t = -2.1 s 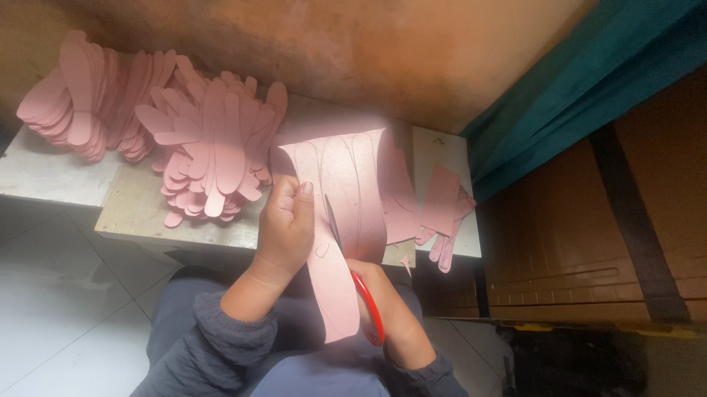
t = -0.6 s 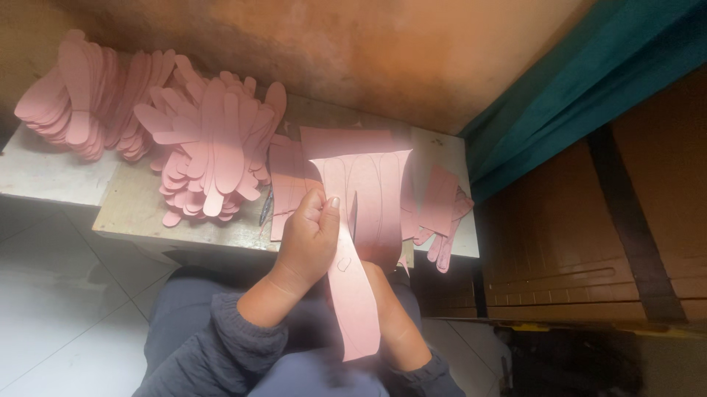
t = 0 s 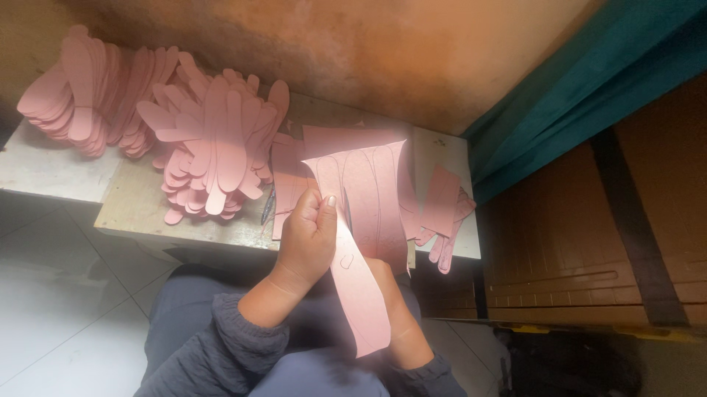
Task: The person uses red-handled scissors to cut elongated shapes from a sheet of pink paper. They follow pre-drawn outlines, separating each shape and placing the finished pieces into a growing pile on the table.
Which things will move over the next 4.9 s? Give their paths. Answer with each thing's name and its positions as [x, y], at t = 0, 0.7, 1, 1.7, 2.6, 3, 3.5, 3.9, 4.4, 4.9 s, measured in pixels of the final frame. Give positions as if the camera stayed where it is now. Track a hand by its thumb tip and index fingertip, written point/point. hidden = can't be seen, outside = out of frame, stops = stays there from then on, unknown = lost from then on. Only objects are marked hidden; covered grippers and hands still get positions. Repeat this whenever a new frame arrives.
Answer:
red-handled scissors: [347, 214] [346, 213] [355, 216] hidden [351, 266] [357, 213] [354, 211] [351, 209] [354, 254] [356, 249]
pink paper sheet with outlines: [366, 198] [359, 205] [371, 208] [366, 204] [356, 207] [376, 212] [377, 214] stops
long pink paper strip: [352, 276] [356, 284] [366, 290] [368, 285] [335, 290] [364, 300] [368, 300] [365, 300] [352, 308] [364, 305]
left hand: [332, 201]/[327, 213] [324, 197]/[325, 200] [336, 206]/[344, 202] [328, 203]/[334, 201] [313, 195]/[307, 214] [339, 210]/[337, 226] [340, 212]/[336, 229] [337, 211]/[333, 229] [328, 200]/[334, 202] [330, 201]/[337, 205]
right hand: [340, 276]/[335, 276] [338, 284]/[334, 286] [339, 275]/[335, 279] [342, 277]/[339, 285] [336, 279]/[332, 283] [340, 263]/[335, 264] stops

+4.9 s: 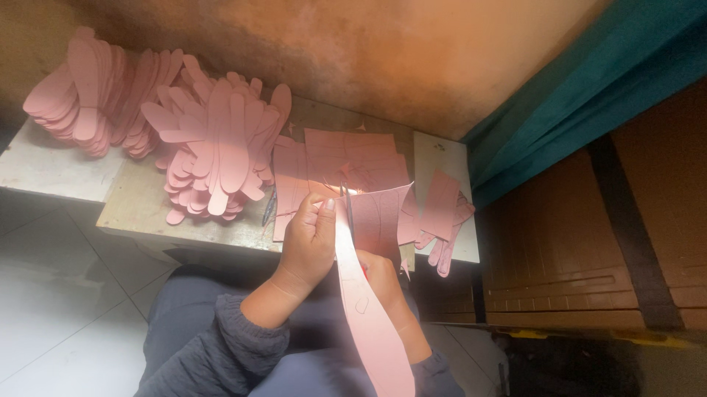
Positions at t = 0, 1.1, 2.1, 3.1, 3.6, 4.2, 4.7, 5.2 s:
red-handled scissors: [356, 251] [355, 235] [360, 227] [373, 201] [372, 197] [376, 219] [349, 239] [351, 242]
pink paper sheet with outlines: [376, 221] [370, 199] [372, 202] [400, 167] [392, 207] stops
long pink paper strip: [363, 307] [327, 287] [312, 280] [282, 266] [278, 235] [253, 112] [236, 138] [222, 152]
left hand: [331, 203]/[337, 207] [324, 186]/[328, 195] [338, 188]/[337, 202] [337, 193]/[335, 197] [327, 224]/[341, 230] [319, 184]/[327, 187] [322, 185]/[317, 185] [326, 193]/[317, 201]
right hand: [338, 264]/[342, 268] [343, 239]/[352, 250] [349, 233]/[354, 247] [358, 199]/[357, 216] [352, 196]/[350, 196] [351, 220]/[349, 226] [326, 249]/[326, 245] [331, 254]/[331, 251]

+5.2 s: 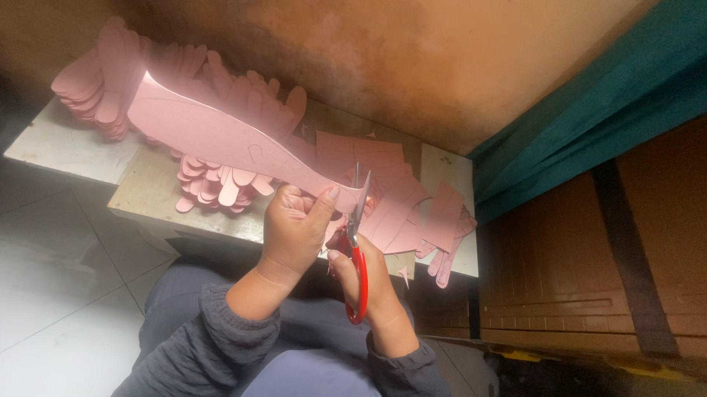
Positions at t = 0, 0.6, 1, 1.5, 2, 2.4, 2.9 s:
long pink paper strip: [237, 144] [234, 158] [233, 160] [234, 156] [242, 140] [265, 117] [277, 122]
left hand: [334, 193]/[324, 201] [335, 194]/[338, 203] [336, 194]/[343, 202] [332, 194]/[331, 193] [332, 194]/[325, 197] [339, 200]/[339, 196] [342, 207]/[343, 203]
right hand: [333, 254]/[333, 251] [335, 253]/[332, 249] [335, 254]/[333, 252] [340, 253]/[341, 256] [344, 256]/[346, 261] [340, 258]/[331, 256] [337, 261]/[336, 261]

